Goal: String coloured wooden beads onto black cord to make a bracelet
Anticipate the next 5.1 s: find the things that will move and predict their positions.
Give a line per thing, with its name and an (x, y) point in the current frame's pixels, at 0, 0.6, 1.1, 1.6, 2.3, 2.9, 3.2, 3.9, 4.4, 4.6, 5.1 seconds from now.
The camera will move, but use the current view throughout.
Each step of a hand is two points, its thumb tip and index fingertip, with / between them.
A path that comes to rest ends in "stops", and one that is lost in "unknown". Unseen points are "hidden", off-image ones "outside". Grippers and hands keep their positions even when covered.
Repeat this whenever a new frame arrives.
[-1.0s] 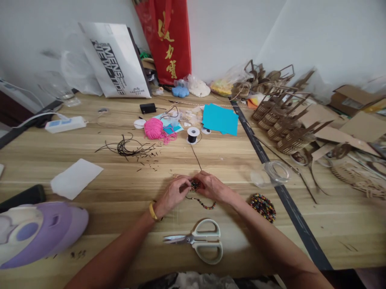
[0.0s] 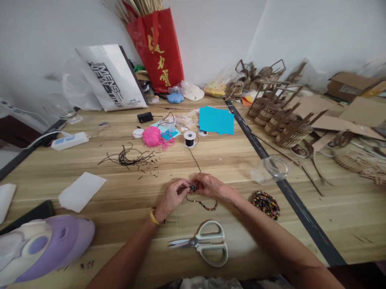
black cord strung with coloured beads: (207, 209) (208, 208) (208, 208) (206, 208) (197, 207) (200, 212) stops
left hand: (189, 189)/(190, 190) (190, 190)/(190, 192) (195, 203)/(197, 205) (192, 198)/(191, 200) (189, 194)/(185, 194) (189, 196)/(186, 194) (190, 197)/(186, 194) (188, 199)/(185, 197) (186, 201)/(184, 201) stops
right hand: (197, 191)/(193, 187) (206, 191)/(203, 191) (204, 193)/(201, 194) (202, 191)/(201, 192) (196, 209)/(196, 210) (201, 213)/(202, 215) (201, 213)/(203, 214) (197, 196)/(196, 198) (190, 193)/(190, 194) stops

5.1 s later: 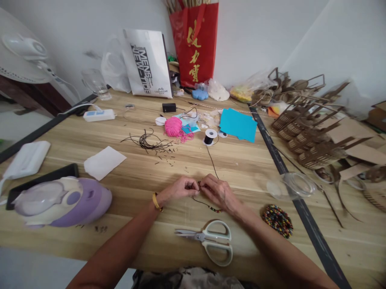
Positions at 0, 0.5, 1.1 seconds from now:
right hand: (203, 188)/(201, 190) (205, 192)/(202, 193) (206, 196)/(203, 195)

